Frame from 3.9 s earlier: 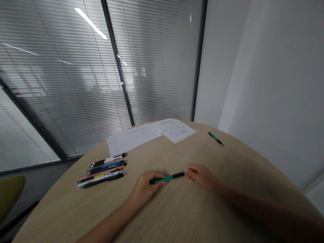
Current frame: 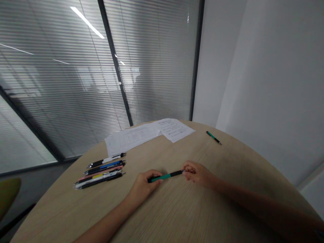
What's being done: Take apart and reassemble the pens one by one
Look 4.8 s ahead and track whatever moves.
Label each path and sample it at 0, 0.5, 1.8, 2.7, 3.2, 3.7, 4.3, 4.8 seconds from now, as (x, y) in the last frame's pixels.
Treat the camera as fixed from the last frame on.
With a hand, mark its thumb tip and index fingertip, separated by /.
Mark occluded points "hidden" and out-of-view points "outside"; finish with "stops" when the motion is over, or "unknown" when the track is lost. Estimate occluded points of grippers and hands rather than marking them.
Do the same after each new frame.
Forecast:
green pen with black grip: (166, 176) (165, 176) (169, 175) (176, 177) (203, 155) (207, 157) stops
left hand: (161, 181)/(162, 179) (161, 180)/(163, 179) (163, 182)/(165, 176) (170, 186)/(174, 181) unknown
right hand: (183, 175)/(182, 173) (183, 174)/(182, 173) (185, 165)/(188, 174) (183, 177)/(176, 176) (202, 134)/(206, 151) (205, 134)/(211, 147) (204, 135)/(209, 147) (202, 137)/(201, 145)

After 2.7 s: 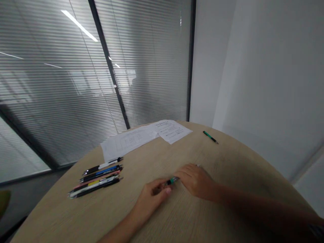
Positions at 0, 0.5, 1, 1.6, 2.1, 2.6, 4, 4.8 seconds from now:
green pen with black grip: (175, 180) (201, 155) (205, 157) (204, 157) (203, 158) (211, 150) hidden (208, 138)
right hand: (182, 178)/(175, 178) (198, 135)/(203, 152) (202, 135)/(208, 147) (201, 135)/(206, 147) (198, 138)/(198, 146) (205, 146)/(205, 141) unknown

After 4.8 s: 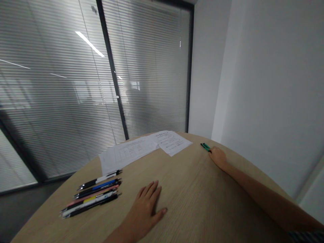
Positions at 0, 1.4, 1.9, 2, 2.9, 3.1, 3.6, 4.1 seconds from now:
left hand: (165, 210)/(161, 188) (166, 214)/(162, 190) (139, 186)/(141, 178) (132, 183)/(134, 178) unknown
right hand: (210, 152)/(210, 153) (197, 161)/(195, 160) (184, 199)/(177, 188) stops

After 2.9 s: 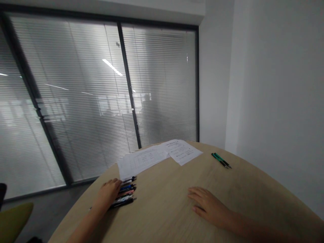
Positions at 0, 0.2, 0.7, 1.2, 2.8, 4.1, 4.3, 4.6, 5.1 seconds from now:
white pen with black grip: (121, 184) (122, 183) (122, 183) (122, 184) hidden (165, 206) (169, 210) (173, 211) (178, 215)
right hand: (194, 209)/(187, 198) (194, 209)/(187, 198) (194, 209)/(187, 198) (194, 208)/(188, 198) (194, 209)/(188, 198) (193, 209)/(187, 198) (193, 209)/(187, 197) (193, 209)/(187, 198) (191, 203)/(184, 196)

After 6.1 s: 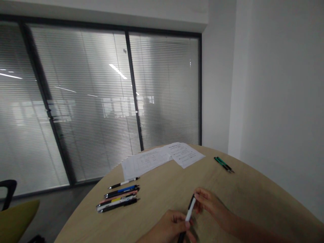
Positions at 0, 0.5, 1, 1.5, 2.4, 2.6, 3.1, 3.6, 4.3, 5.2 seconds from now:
white pen with black grip: (188, 217) (185, 218) (187, 220) (179, 215) (162, 210) (163, 212) (154, 209) (153, 209) (166, 206) (162, 207)
left hand: (191, 222)/(193, 229) (188, 217)/(191, 221) (187, 220)/(191, 221) (180, 212)/(182, 212) (166, 189)/(172, 192) (165, 190)/(168, 193) (150, 178)/(150, 201) (149, 178)/(147, 200) (160, 184)/(166, 191) (150, 178)/(154, 200)

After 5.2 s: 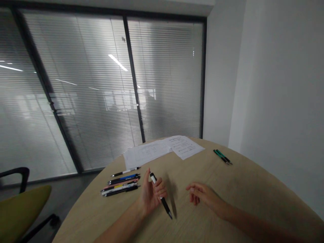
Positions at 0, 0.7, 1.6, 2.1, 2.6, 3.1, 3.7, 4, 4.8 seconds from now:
white pen with black grip: (160, 194) (160, 192) (181, 188) stops
left hand: (150, 168)/(153, 187) (149, 168)/(153, 186) (176, 176)/(180, 175) (181, 181)/(182, 179) (181, 181)/(181, 183) (183, 183)/(180, 186) (185, 186)/(183, 184) (187, 189)/(184, 186) (183, 183)/(184, 189)
right hand: (190, 189)/(187, 192) (189, 189)/(187, 193) (188, 206)/(183, 202) (190, 204)/(187, 203) (188, 197)/(190, 202) (187, 200)/(192, 203) (188, 194)/(191, 202) (188, 195)/(191, 201) (187, 198)/(191, 200)

